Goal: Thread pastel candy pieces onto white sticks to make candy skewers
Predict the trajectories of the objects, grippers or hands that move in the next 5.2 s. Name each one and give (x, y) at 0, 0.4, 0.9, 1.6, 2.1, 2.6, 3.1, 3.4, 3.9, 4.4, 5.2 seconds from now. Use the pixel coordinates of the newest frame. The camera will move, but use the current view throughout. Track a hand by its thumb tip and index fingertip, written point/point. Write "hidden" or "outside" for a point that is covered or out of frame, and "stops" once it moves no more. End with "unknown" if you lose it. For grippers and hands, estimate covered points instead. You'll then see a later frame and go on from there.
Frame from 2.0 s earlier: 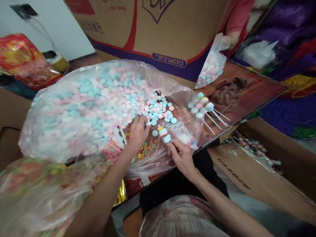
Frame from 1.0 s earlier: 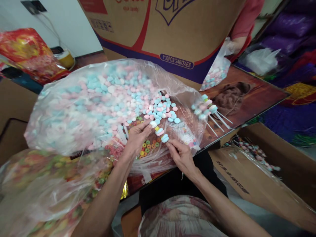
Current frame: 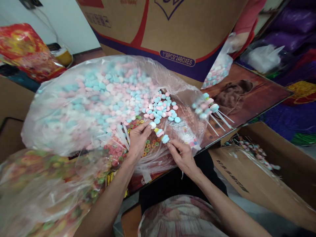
candy skewer on white stick: (163, 136) (162, 137) (162, 136) (164, 135) (201, 116) (211, 102) (218, 104) (223, 106) stops
pastel candy piece: (153, 124) (152, 126) (156, 127) (160, 128) (194, 109) hidden hidden hidden hidden hidden hidden
left hand: (153, 125)/(152, 121) (153, 125)/(152, 121) (155, 127)/(156, 123) (159, 129)/(158, 125) (160, 127)/(158, 122) (145, 136)/(143, 131) (139, 140)/(138, 135) (126, 143)/(128, 138) (116, 143)/(117, 137) (128, 126)/(129, 122) (158, 131)/(159, 133)
right hand: (168, 144)/(168, 151) (168, 144)/(167, 151) (167, 143)/(167, 151) (168, 139)/(171, 148) (215, 125)/(207, 128) (221, 102)/(215, 103) unknown

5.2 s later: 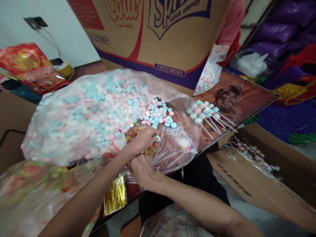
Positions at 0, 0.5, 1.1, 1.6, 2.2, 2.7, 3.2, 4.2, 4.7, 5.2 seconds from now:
candy skewer on white stick: hidden hidden (175, 143) (167, 140) (162, 139) (162, 140) (167, 140) (162, 142) (163, 140) (157, 142)
blue candy piece: hidden hidden (156, 125) (158, 127) (153, 128) (155, 130) (164, 137) (158, 137) (159, 135) (153, 138)
left hand: (156, 137)/(157, 139) (152, 128)/(153, 122) (154, 129)/(157, 125) (156, 130)/(160, 123) (157, 130)/(156, 126) (159, 132)/(157, 128) (162, 139)/(166, 134) (145, 139)/(147, 134) (155, 146)/(162, 144) (146, 134)/(144, 131)
right hand: (131, 166)/(130, 165) (131, 163)/(130, 160) (190, 149)/(192, 158) (170, 145)/(169, 146) (164, 141)/(162, 144) (163, 141)/(166, 149) (165, 141)/(167, 147) (162, 144)/(165, 152) (164, 142)/(164, 149) (161, 145)/(156, 142)

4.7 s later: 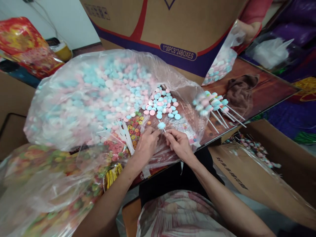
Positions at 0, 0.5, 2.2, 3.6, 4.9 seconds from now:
candy skewer on white stick: (165, 131) (159, 133) (171, 127) (164, 130) (166, 128)
blue candy piece: (161, 126) (155, 128) (170, 126) (164, 129) (166, 128)
orange candy ring: hidden (148, 123) (168, 122) (161, 126) (164, 126)
pink and blue candy piece: hidden hidden hidden (154, 118) (161, 123)
left hand: (157, 136)/(164, 135) (147, 124)/(146, 121) unknown
right hand: (166, 133)/(166, 140) (163, 136)/(158, 133) (172, 129)/(174, 139) (167, 133)/(170, 141) (168, 131)/(168, 139)

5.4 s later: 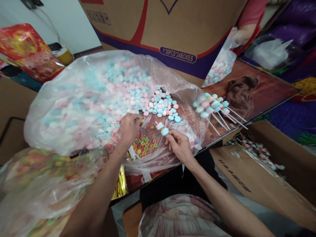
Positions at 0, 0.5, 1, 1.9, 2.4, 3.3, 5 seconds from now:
yellow candy ring: (142, 120) (141, 121) (149, 120) (159, 127) (159, 122) (158, 121) (159, 125)
pastel candy piece: hidden hidden hidden hidden (146, 114) (151, 114) (158, 123)
left hand: (139, 120)/(141, 119) (142, 122)/(143, 120) (153, 122)/(151, 118) (162, 126)/(157, 126) (146, 114)/(148, 112) (152, 114)/(153, 112) (159, 123)/(159, 120)
right hand: (167, 135)/(167, 141) (167, 135)/(163, 134) (165, 136)/(164, 141) (168, 135)/(170, 144) stops

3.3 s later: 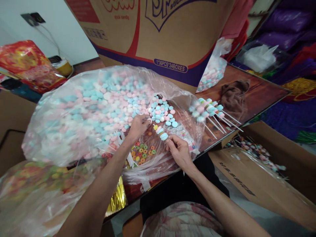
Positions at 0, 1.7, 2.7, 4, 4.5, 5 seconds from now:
candy skewer on white stick: (163, 136) (162, 136) (192, 120) (219, 109) stops
white stick: hidden hidden hidden (128, 158) (166, 144) (170, 142)
blue candy piece: (164, 136) (163, 138) (196, 123) hidden hidden hidden
orange candy ring: (161, 134) (161, 136) (192, 120) hidden hidden hidden
pink and blue candy piece: (159, 131) (160, 133) (189, 117) hidden hidden hidden
yellow candy ring: (156, 128) (158, 131) (186, 115) hidden hidden hidden
pastel candy piece: (149, 120) (156, 129) (183, 112) hidden hidden hidden
left hand: (151, 121)/(151, 118) (157, 129)/(157, 125) (162, 124)/(159, 118) (121, 135)/(122, 130) (152, 120)/(156, 119) (156, 124)/(158, 121)
right hand: (167, 139)/(169, 147) (167, 140)/(169, 149) (205, 129)/(199, 133) (134, 160)/(128, 158) (179, 147)/(176, 149) (179, 147)/(175, 149)

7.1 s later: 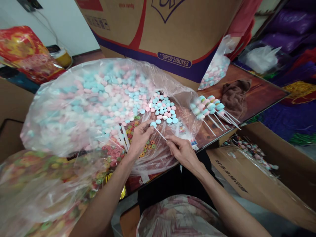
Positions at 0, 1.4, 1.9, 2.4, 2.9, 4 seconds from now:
white stick: (163, 137) (164, 139) (164, 138) (164, 138) (164, 138) (156, 143)
blue candy piece: (153, 124) (162, 136) (162, 136) (162, 135) (162, 135) (155, 142)
left hand: (156, 126)/(156, 121) (148, 130)/(152, 127) (149, 132)/(151, 132) (144, 137)/(148, 134) (146, 142)/(150, 140) (147, 134)/(144, 130)
right hand: (168, 141)/(163, 140) (165, 140)/(164, 145) (166, 140)/(165, 144) (165, 140)/(164, 145) (165, 140)/(165, 145) (160, 147)/(156, 151)

